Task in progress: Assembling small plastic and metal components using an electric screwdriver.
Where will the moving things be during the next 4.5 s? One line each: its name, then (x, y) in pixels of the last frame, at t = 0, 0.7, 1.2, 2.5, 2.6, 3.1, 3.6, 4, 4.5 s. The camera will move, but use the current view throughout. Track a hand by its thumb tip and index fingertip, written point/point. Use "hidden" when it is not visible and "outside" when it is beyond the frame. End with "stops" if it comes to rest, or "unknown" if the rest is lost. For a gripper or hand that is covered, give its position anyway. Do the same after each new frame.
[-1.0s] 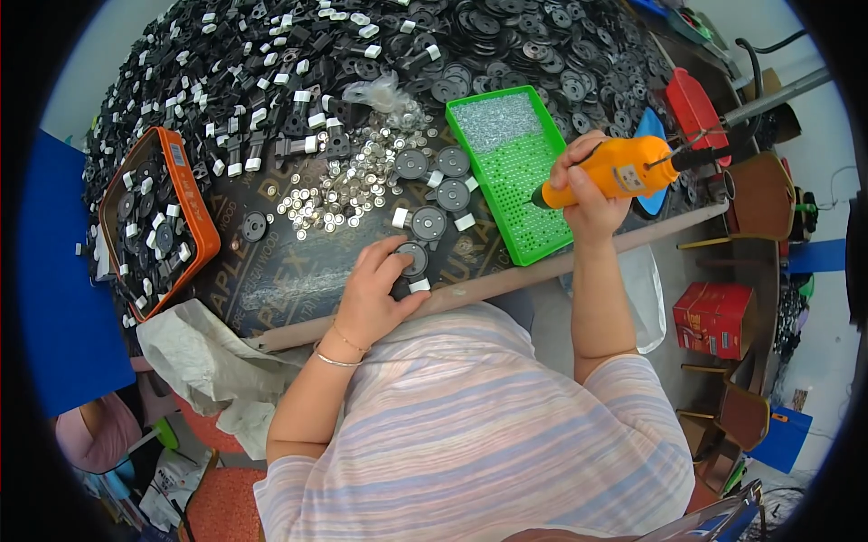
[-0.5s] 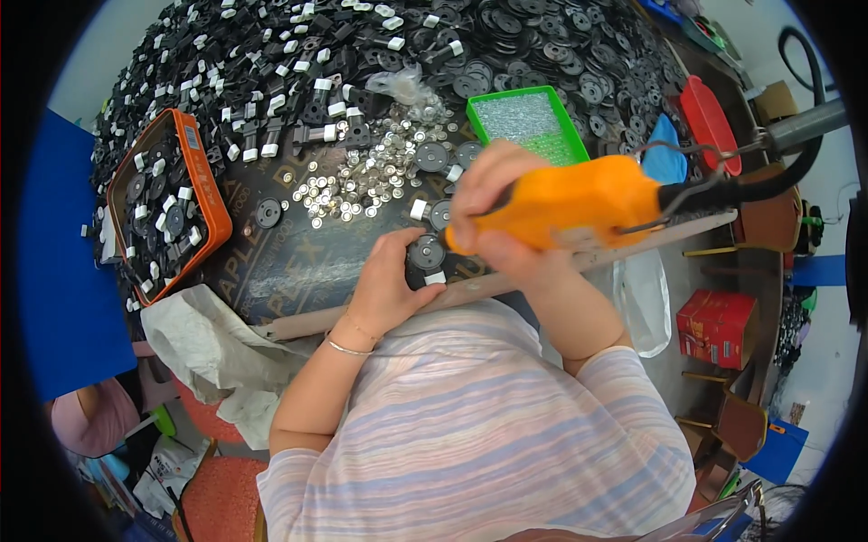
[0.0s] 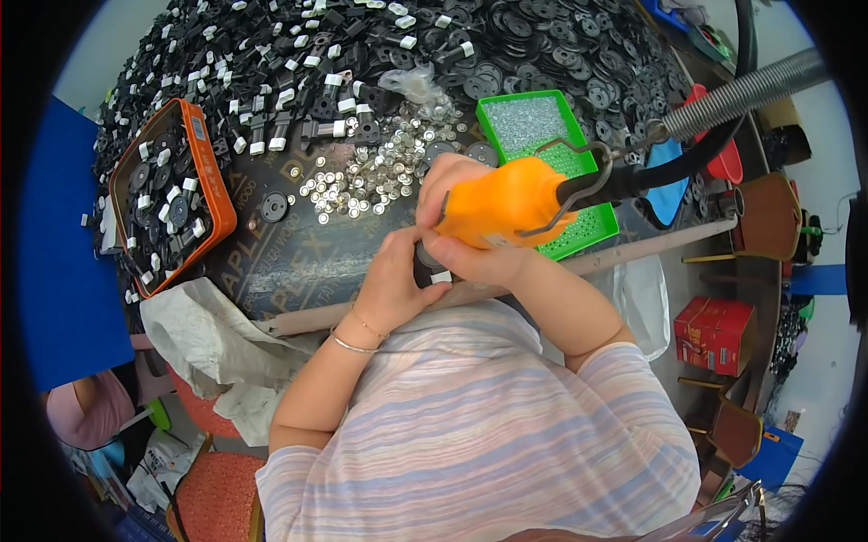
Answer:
orange electric screwdriver: (502, 207) (643, 161) (639, 163) (565, 228) (542, 228) (519, 231) (641, 224) (647, 226) (657, 243)
black disc assembly with white clip: (431, 263) (430, 256) (430, 255) (436, 256) (436, 256) (433, 251) (197, 195) hidden hidden
left hand: (442, 288)/(428, 235) (440, 286)/(423, 232) (440, 287)/(423, 233) (444, 284)/(429, 230) (445, 284)/(430, 230) (441, 281)/(427, 228) (228, 199)/(170, 183) (427, 241)/(405, 170) (482, 221)/(474, 169)
right hand: (416, 248)/(423, 187) (600, 154)/(611, 138) (598, 156)/(609, 143) (481, 269)/(489, 223) (455, 271)/(465, 231) (450, 284)/(444, 244) (650, 249)/(629, 210) (636, 256)/(620, 214) (638, 270)/(625, 232)

